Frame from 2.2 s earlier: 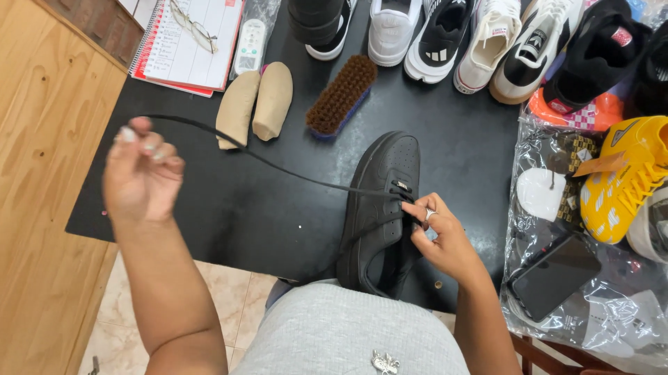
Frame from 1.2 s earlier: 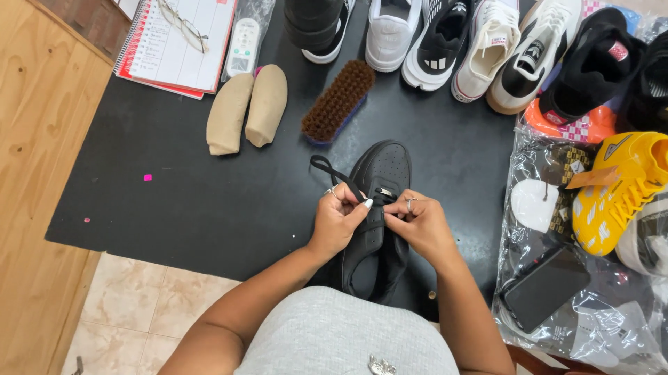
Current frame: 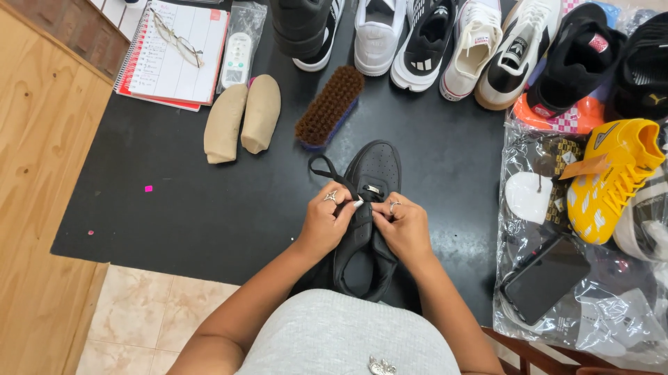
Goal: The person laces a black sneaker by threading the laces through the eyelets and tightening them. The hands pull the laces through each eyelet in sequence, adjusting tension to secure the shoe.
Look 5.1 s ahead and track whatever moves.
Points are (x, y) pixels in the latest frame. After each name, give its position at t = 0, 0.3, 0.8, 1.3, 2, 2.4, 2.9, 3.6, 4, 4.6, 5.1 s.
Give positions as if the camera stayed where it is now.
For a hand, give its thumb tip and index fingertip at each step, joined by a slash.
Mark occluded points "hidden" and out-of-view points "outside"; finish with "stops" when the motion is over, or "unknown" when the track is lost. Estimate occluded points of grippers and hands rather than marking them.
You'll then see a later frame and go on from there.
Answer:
black shoelace: (344, 185) (343, 186) (345, 189) (343, 201) (382, 218) (375, 211) (374, 210) (386, 223) (399, 228) (428, 237) (425, 239)
left hand: (356, 200)/(352, 203) (355, 200)/(352, 205) (380, 251)/(356, 217) (344, 233)/(333, 231) (326, 207)/(323, 213) (332, 195)/(337, 187) (345, 190)/(348, 200) (379, 216)/(353, 201) (364, 211)/(349, 204) (363, 211)/(348, 200) (374, 212)/(360, 201)
right hand: (373, 214)/(368, 205) (372, 213)/(365, 204) (370, 213)/(372, 208) (394, 230)/(396, 230) (456, 294)/(453, 299) (426, 248)/(423, 233) (397, 233)/(401, 227) (395, 232)/(403, 238) (420, 247)/(436, 255) (490, 271)/(492, 259) (477, 275)/(491, 280)

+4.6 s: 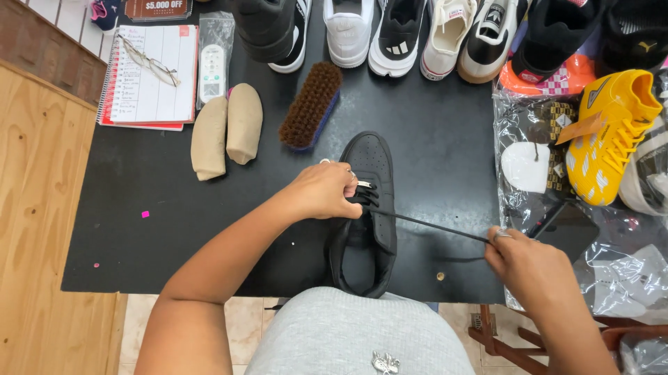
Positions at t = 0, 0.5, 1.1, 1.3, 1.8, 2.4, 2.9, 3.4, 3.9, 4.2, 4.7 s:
black shoelace: (426, 223) (425, 224) (386, 211) (382, 211) (388, 216) (420, 222) (449, 235) (443, 250) (477, 233) (501, 192) (415, 235)
left hand: (353, 208)/(337, 199) (364, 207)/(349, 198) (362, 236)/(356, 196) (361, 238)/(354, 190) (347, 233)/(340, 216) (356, 233)/(343, 216) (354, 232)/(355, 215) (350, 228)/(367, 229) (370, 207)/(370, 210) (361, 208)/(359, 207) (371, 217)/(366, 212)
right hand: (492, 248)/(493, 236) (481, 254)/(496, 256) (396, 202)/(392, 217) (387, 216)/(397, 227) (397, 217)/(414, 233) (487, 229)/(499, 256) (562, 278)/(542, 288) (539, 307)/(534, 311) (651, 258)/(641, 275) outside (440, 212)/(440, 201)

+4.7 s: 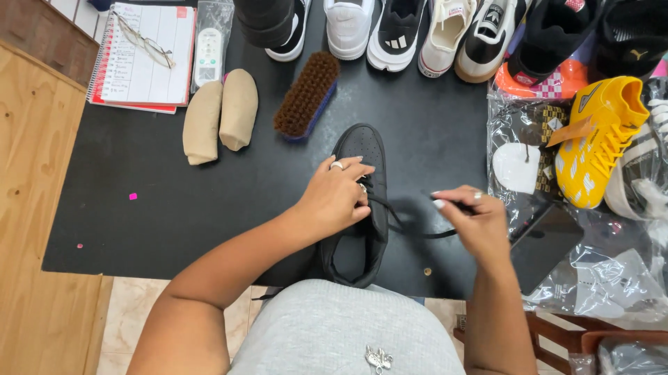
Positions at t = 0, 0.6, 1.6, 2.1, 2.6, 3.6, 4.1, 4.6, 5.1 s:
black shoelace: (409, 229) (390, 202) (380, 201) (379, 202) (382, 210) (378, 208) (338, 219) (343, 214) (366, 202)
left hand: (366, 210)/(361, 205) (370, 212)/(370, 206) (372, 213)/(372, 209) (372, 214)/(371, 211) (371, 213)/(371, 208) (370, 214)/(367, 215) (294, 240)/(288, 248) (275, 274)/(278, 257) (335, 229)/(325, 226)
right hand: (435, 208)/(435, 197) (387, 200)/(384, 197) (383, 199)/(385, 202) (382, 206)/(381, 204) (383, 231)/(388, 206) (379, 228)/(384, 205) (383, 229)/(390, 190) (410, 210)/(409, 191) (402, 201)/(403, 196)

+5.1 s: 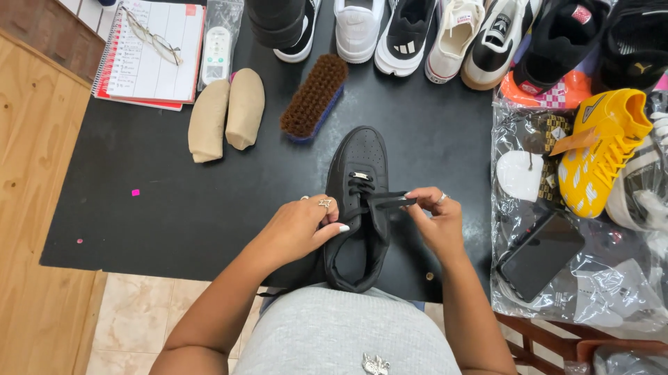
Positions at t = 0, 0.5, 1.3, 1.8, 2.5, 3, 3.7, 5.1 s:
black shoelace: (371, 203) (367, 193) (370, 191) (367, 200) (331, 227) (305, 231) (359, 236) (361, 199)
left hand: (339, 229)/(330, 225) (341, 229)/(324, 232) (348, 240)/(333, 240) (346, 241)/(329, 248) (269, 262)/(254, 273) (220, 268)/(201, 280) (353, 246)/(335, 238) (357, 203)/(344, 217)
right hand: (407, 203)/(408, 198) (389, 179)/(385, 161) (395, 176)/(400, 188) (364, 222)/(400, 214) (378, 220)/(380, 204) (380, 219)/(376, 186) (373, 227)/(377, 192) (393, 230)/(372, 215)

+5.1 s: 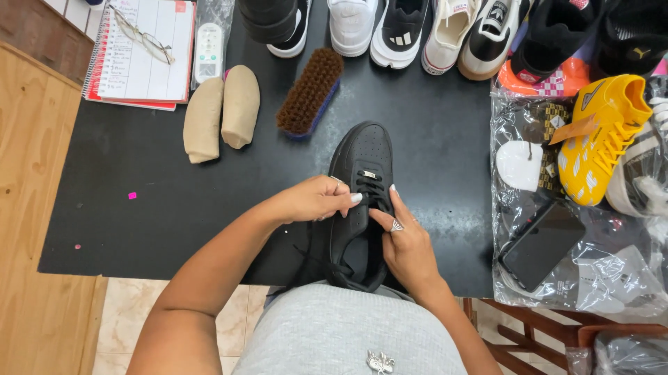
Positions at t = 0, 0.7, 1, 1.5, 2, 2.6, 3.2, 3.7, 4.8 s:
black sneaker: (361, 205) (359, 206) (359, 206) (363, 203) (358, 206) (360, 206) (356, 208) (356, 210) (342, 209)
black shoelace: (360, 197) (294, 195) (312, 203) (356, 199) (351, 202) (350, 205) (353, 194) (336, 204) (297, 200)
left hand: (356, 201)/(343, 216) (209, 192)/(220, 207) (233, 220)/(242, 206) (354, 227)/(349, 195) (353, 216)/(342, 205) (337, 216)/(334, 216) (346, 206)/(342, 207) (322, 210)/(324, 223) (236, 199)/(244, 197)
right hand: (393, 227)/(371, 212) (389, 228)/(368, 215) (394, 228)/(374, 218) (397, 226)/(399, 209) (393, 228)/(395, 208) (398, 230)/(380, 217) (393, 231)/(370, 217) (393, 229)/(368, 218) (357, 222)/(356, 218)

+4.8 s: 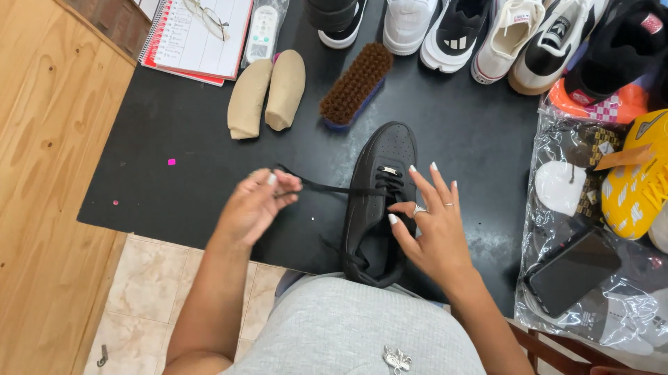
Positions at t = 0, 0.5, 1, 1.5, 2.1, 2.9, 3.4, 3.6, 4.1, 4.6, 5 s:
black shoelace: (334, 189) (364, 185) (357, 179) (357, 176) (357, 168) (364, 170) (362, 170) (363, 170) (364, 176) stops
left hand: (277, 179)/(285, 178) (368, 191)/(370, 181) (370, 196)/(370, 184) (373, 191)/(373, 182) (370, 197)/(369, 200) (373, 195)/(366, 196) (377, 194)/(367, 200) (375, 195)/(367, 202) (362, 199)/(357, 205) (360, 196)/(360, 204) (370, 207)/(367, 201)
right hand: (392, 218)/(392, 214) (389, 208)/(386, 205) (382, 207)/(378, 202) (382, 208)/(379, 201) (380, 206)/(377, 198) (381, 207)/(376, 201) (380, 207)/(376, 202) (381, 206)/(379, 201) (386, 214)/(381, 195) (382, 208)/(383, 202) (384, 203)/(386, 205)

